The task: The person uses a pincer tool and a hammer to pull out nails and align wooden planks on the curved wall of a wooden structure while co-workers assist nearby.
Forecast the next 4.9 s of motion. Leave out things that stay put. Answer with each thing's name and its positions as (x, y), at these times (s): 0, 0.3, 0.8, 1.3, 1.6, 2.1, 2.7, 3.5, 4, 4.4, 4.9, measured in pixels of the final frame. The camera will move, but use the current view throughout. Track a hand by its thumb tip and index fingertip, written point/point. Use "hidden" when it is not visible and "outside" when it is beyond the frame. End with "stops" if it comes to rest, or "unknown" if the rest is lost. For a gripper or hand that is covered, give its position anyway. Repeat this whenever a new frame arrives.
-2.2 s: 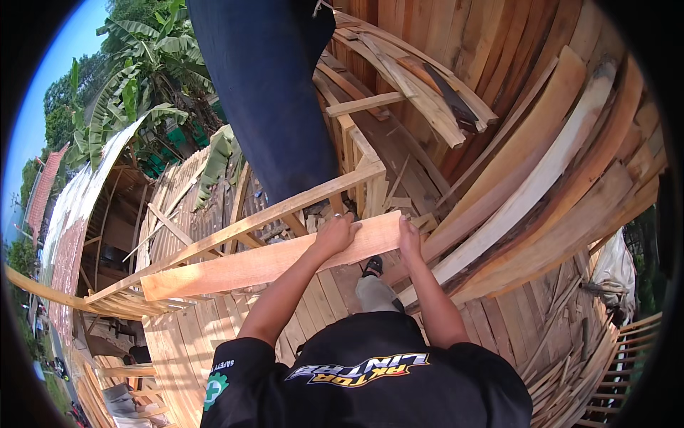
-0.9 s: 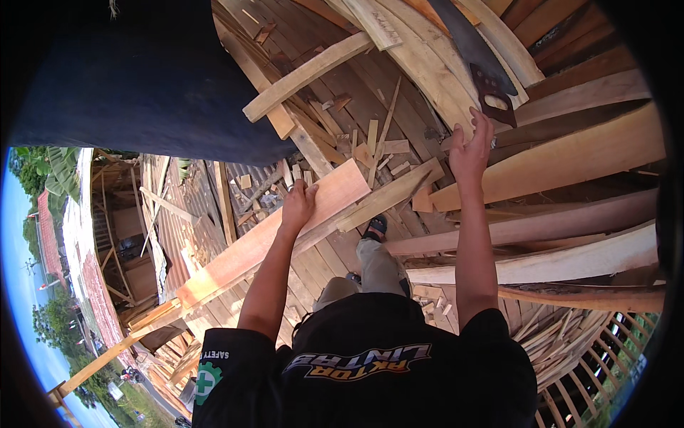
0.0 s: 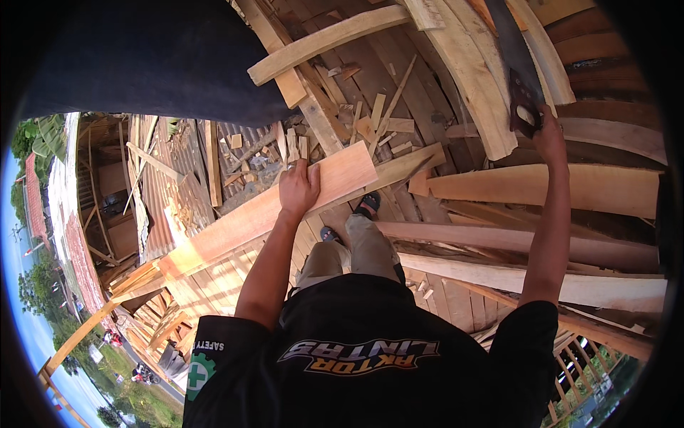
hand saw: (517, 66) (514, 54) (514, 53) (518, 59) (538, 67) (493, 194) (397, 238) (393, 239) (394, 238) (393, 234) (393, 232)
left hand: (317, 167)/(307, 169) (319, 167)/(309, 167) (318, 166)/(309, 167) (338, 184)/(322, 156) (343, 195)/(337, 161) (363, 191)/(345, 156) (368, 162)/(355, 139) stops
right hand: (540, 130)/(537, 105) (532, 117)/(533, 93) (517, 122)/(520, 108) (522, 129)/(526, 115) (540, 111)/(548, 117) (485, 328)/(479, 301) (418, 310)/(419, 314) (411, 315)/(415, 318) (412, 320)/(417, 323) stops

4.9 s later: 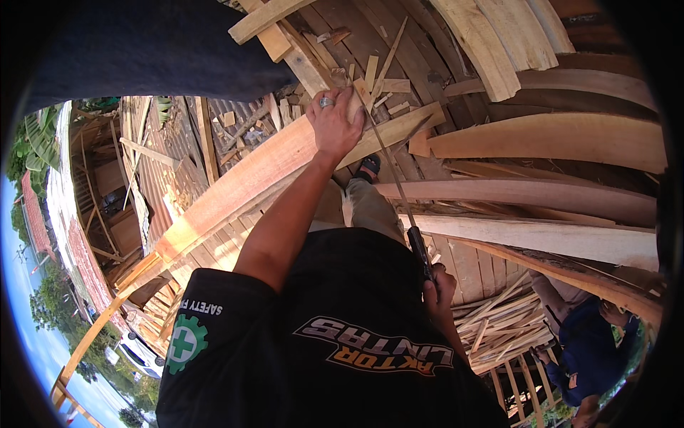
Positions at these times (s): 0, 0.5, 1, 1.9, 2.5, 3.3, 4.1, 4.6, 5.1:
right hand: (423, 281)/(429, 284) (424, 284)/(431, 285) (424, 284)/(431, 288) (427, 285)/(436, 291) (428, 288)/(437, 292) (428, 284)/(436, 289) (427, 275)/(435, 283) (428, 272)/(436, 280) (432, 288)/(439, 295)

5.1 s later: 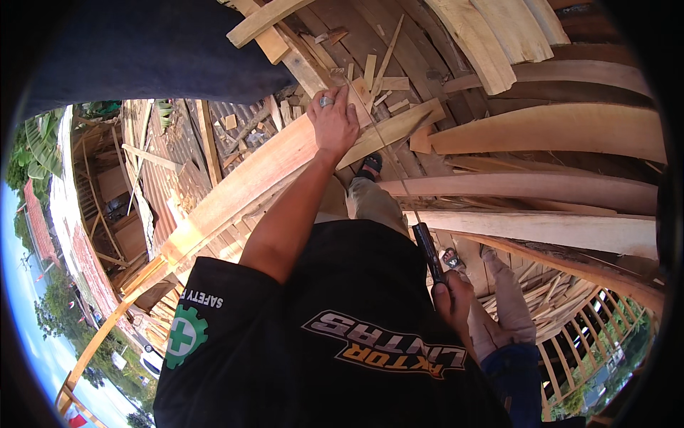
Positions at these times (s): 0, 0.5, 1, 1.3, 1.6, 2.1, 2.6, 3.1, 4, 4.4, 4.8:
hand saw: (398, 177) (396, 170) (382, 142) (393, 161) (379, 129) (383, 140) (393, 154) (394, 162) (386, 135) (381, 121) (392, 146)
right hand: (434, 281)/(442, 289) (425, 272)/(433, 276) (416, 247)/(423, 254) (425, 270)/(433, 276) (408, 226)/(415, 231) (410, 228)/(418, 237) (410, 238)/(417, 242) (419, 248)/(425, 252) (410, 221)/(417, 227) (404, 207)/(411, 213) (413, 220)/(418, 227)

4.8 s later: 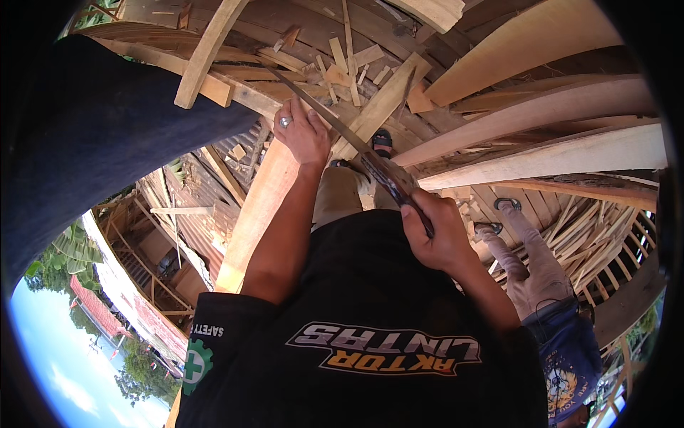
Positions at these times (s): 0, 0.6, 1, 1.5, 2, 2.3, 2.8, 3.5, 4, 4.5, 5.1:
hand saw: (353, 141) (343, 133) (323, 115) (332, 125) (340, 130) (355, 143) (338, 127) (378, 164) (388, 169) (389, 169) (366, 151)
right hand: (404, 208)/(414, 212) (402, 211)/(412, 211) (383, 192)/(395, 196) (391, 202)/(400, 202) (398, 202)/(407, 203) (410, 223)/(418, 221) (398, 205)/(408, 206) (442, 246)/(450, 248) (449, 253)/(454, 253) (449, 252)/(456, 254) (428, 220)/(436, 224)

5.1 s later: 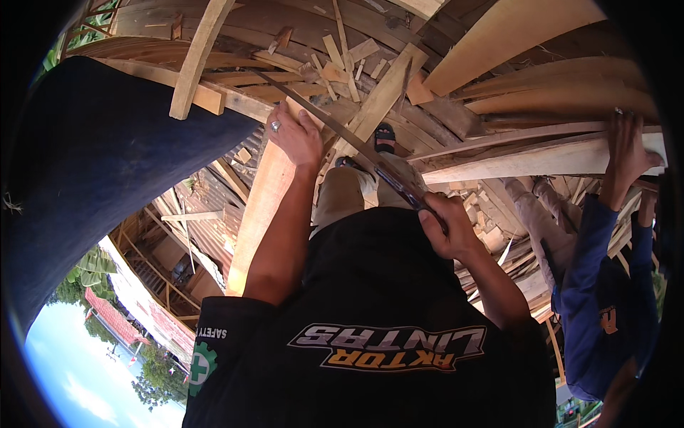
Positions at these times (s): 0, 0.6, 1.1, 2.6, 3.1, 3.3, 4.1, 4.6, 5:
light orange wooden plank: (262, 205) (261, 201) (261, 202) (266, 195) (259, 214) (260, 231) (284, 359) (296, 410) (341, 414)
hand saw: (358, 146) (340, 125) (349, 135) (497, 71) outside outside outside stops
left hand: (300, 114)/(284, 102) (301, 110)/(284, 98) (300, 111)/(284, 98) (323, 110)/(286, 94) (335, 129)/(297, 95) (339, 152)/(301, 107) (342, 372)/(359, 337) outside/(373, 424) outside/(412, 427)
right hand: (425, 213)/(433, 217) (402, 195)/(411, 197) (409, 208)/(419, 211) (481, 211)/(489, 217) outside outside (345, 375)/(331, 376) outside outside

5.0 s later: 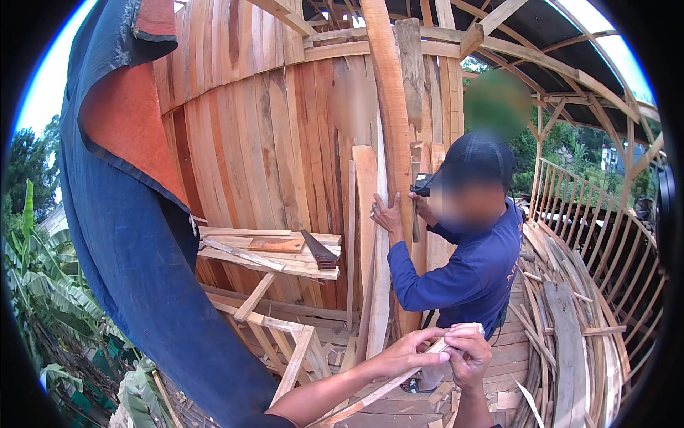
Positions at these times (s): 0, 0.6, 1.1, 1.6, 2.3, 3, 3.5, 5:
light orange wooden plank: (385, 391) (451, 407) (459, 386) (472, 340) (488, 337) (449, 393) (421, 413) (558, 357)
left hand: (445, 357)/(453, 336) (540, 359)/(534, 328) (566, 320)/(549, 295) (561, 243)/(550, 258) (483, 279)/(522, 259) (461, 392)/(477, 356) (440, 391)/(427, 366) (557, 364)/(555, 347)
right hand: (442, 350)/(448, 340) (536, 348)/(544, 340) (566, 310)/(569, 299) (568, 267)/(568, 259) (492, 413)/(495, 413) outside outside outside

